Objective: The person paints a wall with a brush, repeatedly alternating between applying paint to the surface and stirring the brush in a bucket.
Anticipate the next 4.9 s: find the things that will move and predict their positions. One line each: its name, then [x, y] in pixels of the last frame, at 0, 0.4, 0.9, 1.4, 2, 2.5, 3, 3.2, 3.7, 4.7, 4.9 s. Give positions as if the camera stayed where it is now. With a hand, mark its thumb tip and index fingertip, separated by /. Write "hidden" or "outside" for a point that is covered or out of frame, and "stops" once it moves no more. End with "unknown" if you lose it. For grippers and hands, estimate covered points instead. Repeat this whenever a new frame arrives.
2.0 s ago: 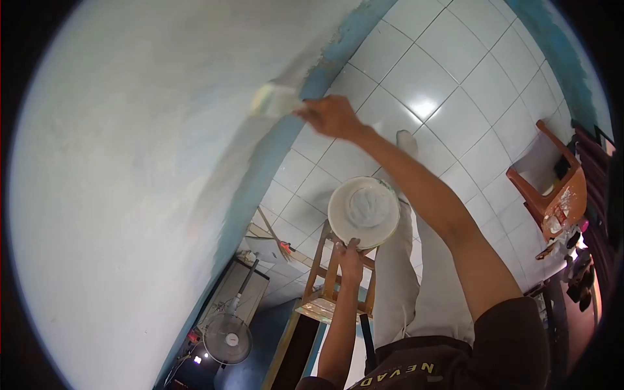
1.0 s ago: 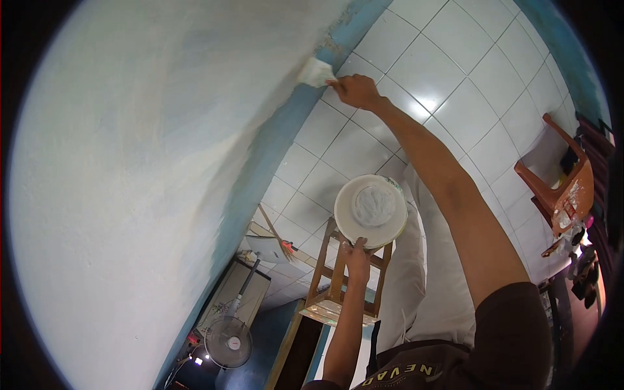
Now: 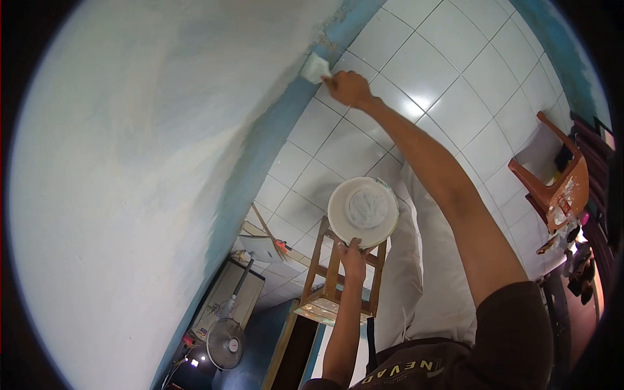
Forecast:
wide paintbrush: [316, 69] [259, 82] [293, 70] [312, 71] [165, 155] [207, 128] [260, 127] [329, 324] outside [508, 374] outside
white paint bucket: [363, 212] [372, 205] [379, 197] [371, 199] [330, 219] [314, 232] [279, 282] [279, 296] outside outside outside
left hand: [360, 239]/[345, 227] [367, 235]/[353, 223] [374, 227]/[354, 210] [366, 235]/[343, 214] [322, 251]/[305, 228] [304, 263]/[288, 239] [271, 312]/[249, 281] [261, 317]/[233, 286] outside outside unknown
right hand: [324, 77]/[337, 87] [284, 94]/[301, 94] [301, 86]/[318, 104] [322, 81]/[335, 88] [198, 181]/[226, 170] [221, 146]/[269, 173] [280, 151]/[321, 159] [374, 362]/[381, 325] outside [534, 366]/[527, 361] outside

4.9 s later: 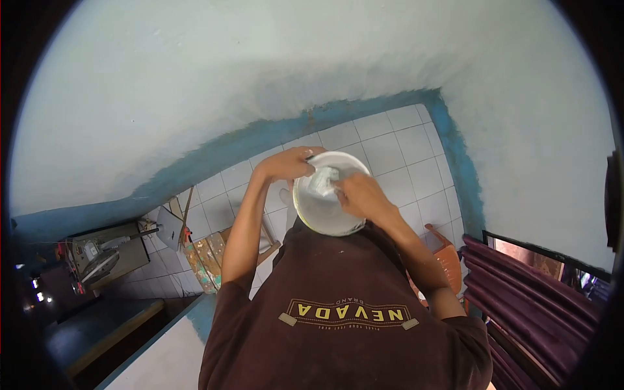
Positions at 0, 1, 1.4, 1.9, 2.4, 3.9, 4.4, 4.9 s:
wide paintbrush: [325, 181] [335, 205] [336, 208] [348, 206] [347, 185] [347, 190] [340, 181] [343, 191]
white paint bucket: [331, 193] [342, 197] [345, 199] [348, 201] [350, 198] [349, 191] [346, 191] [343, 190]
left hand: [313, 172]/[331, 156] [335, 148]/[332, 144] [347, 147]/[341, 147] [353, 150]/[346, 151] [361, 148]/[353, 149] [363, 143]/[361, 146] [358, 146]/[352, 148] [354, 146]/[349, 151]
right hand: [344, 192]/[339, 188] [346, 210]/[338, 204] [348, 215]/[339, 209] [364, 216]/[360, 213] [360, 195]/[358, 189] [362, 198]/[355, 194] [345, 191]/[341, 183] [352, 199]/[355, 198]

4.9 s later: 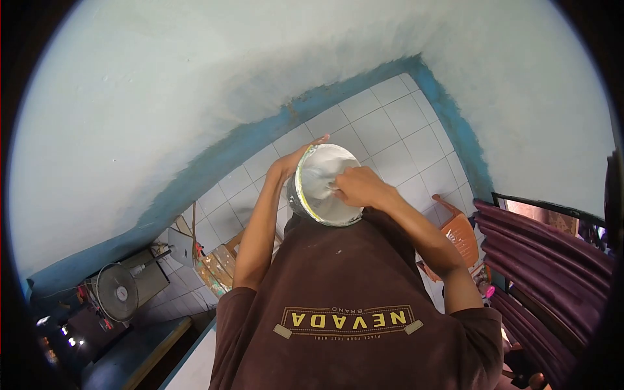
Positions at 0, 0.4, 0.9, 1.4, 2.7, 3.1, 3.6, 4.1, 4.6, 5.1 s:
wide paintbrush: [326, 185] [333, 193] [323, 183] [312, 182] [238, 198] [218, 227] [194, 216] [204, 220] [207, 218] [220, 146]
white paint bucket: [327, 184] [328, 186] [327, 187] [325, 186] [243, 198] [211, 214] [215, 214] [219, 215] [225, 221] [182, 225]
left hand: [326, 136]/[326, 141] [325, 138]/[327, 140] [318, 138]/[324, 143] [319, 140]/[321, 139] [238, 156]/[255, 165] [201, 172]/[225, 188] [202, 175]/[225, 174] [208, 178]/[230, 179] [210, 179]/[232, 185] [184, 185]/[191, 202]
right hand: [337, 193]/[340, 190] [343, 199]/[341, 195] [335, 188]/[330, 183] [325, 190]/[318, 184] [245, 203]/[245, 198] [221, 229]/[220, 227] [196, 222]/[195, 214] [208, 228]/[210, 219] [214, 226]/[222, 236] [226, 153]/[232, 157]

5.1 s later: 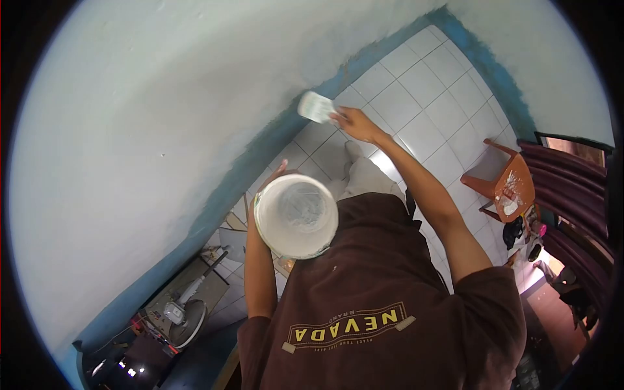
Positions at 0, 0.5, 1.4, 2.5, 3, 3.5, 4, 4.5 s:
wide paintbrush: [318, 108] [290, 65] [298, 82] [314, 88] [303, 83] [297, 79] [321, 100] [303, 86]
white paint bucket: [296, 214] [276, 205] [300, 188] [333, 176] [327, 164] [320, 167] [319, 168] [326, 162]
left hand: [286, 163]/[302, 181] [262, 157]/[283, 171] [279, 142]/[311, 159] [323, 193]/[317, 180] [323, 179]/[312, 170] [318, 182]/[305, 173] [316, 182]/[303, 174] [324, 176]/[313, 168]
right hand: [331, 114]/[334, 119] [298, 78]/[303, 86] [304, 90]/[307, 98] [318, 92]/[325, 104] [307, 90]/[313, 98] [303, 89]/[310, 102] [319, 100]/[326, 109] [310, 92]/[313, 99]

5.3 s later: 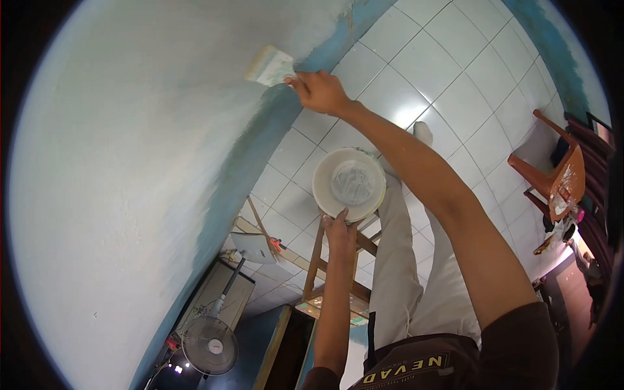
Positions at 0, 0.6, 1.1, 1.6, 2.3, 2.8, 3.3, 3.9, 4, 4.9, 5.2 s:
wide paintbrush: [273, 68] [274, 81] [309, 78] [234, 98] [217, 84] [244, 66] [251, 99] [301, 96] [280, 98] [265, 103] [183, 147]
white paint bucket: [349, 184] [355, 185] [349, 186] [354, 193] [352, 197] [347, 204] [341, 209] [322, 206] [321, 209] [318, 201] [318, 203]
left hand: [349, 211]/[327, 198] [354, 211]/[334, 196] [351, 213]/[329, 200] [352, 216]/[334, 204] [349, 226]/[329, 211] [350, 230]/[330, 217] [341, 234]/[327, 221] [322, 229]/[307, 219] stops
right hand: [288, 82]/[299, 86] [286, 100]/[303, 107] [313, 89]/[327, 99] [258, 117]/[269, 117] [234, 99]/[281, 124] [253, 84]/[276, 98] [261, 107]/[288, 126] [304, 96]/[321, 111] [285, 100]/[301, 115] [271, 106]/[292, 123] [203, 159]/[242, 176]

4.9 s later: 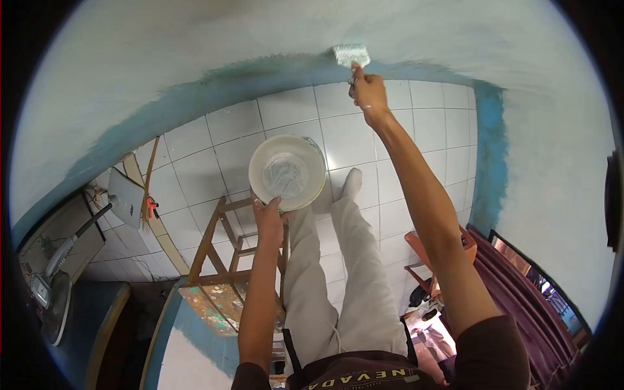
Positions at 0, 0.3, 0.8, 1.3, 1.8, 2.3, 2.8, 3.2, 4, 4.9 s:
wide paintbrush: [353, 57] [430, 23] [345, 73] [386, 30] [362, 51] [358, 51] [398, 27] [361, 51] [380, 32] [589, 128]
white paint bucket: [288, 173] [290, 173] [284, 176] [287, 173] [289, 179] [285, 175] [276, 180] [268, 181] [271, 180] [308, 213]
left hand: [280, 199]/[260, 183] [283, 200]/[263, 182] [276, 202]/[257, 185] [280, 202]/[260, 185] [280, 206]/[259, 187] [276, 201]/[256, 184] [268, 207]/[247, 190] [261, 208]/[239, 194] [267, 209]/[242, 196] [279, 253]/[241, 207]
right hand: [354, 63]/[353, 89] [429, 46]/[406, 84] [347, 75]/[348, 97] [382, 47]/[370, 75] [365, 58]/[360, 87] [357, 62]/[349, 83] [394, 49]/[389, 89] [356, 63]/[351, 86] [376, 48]/[366, 72] [588, 192]/[533, 237]

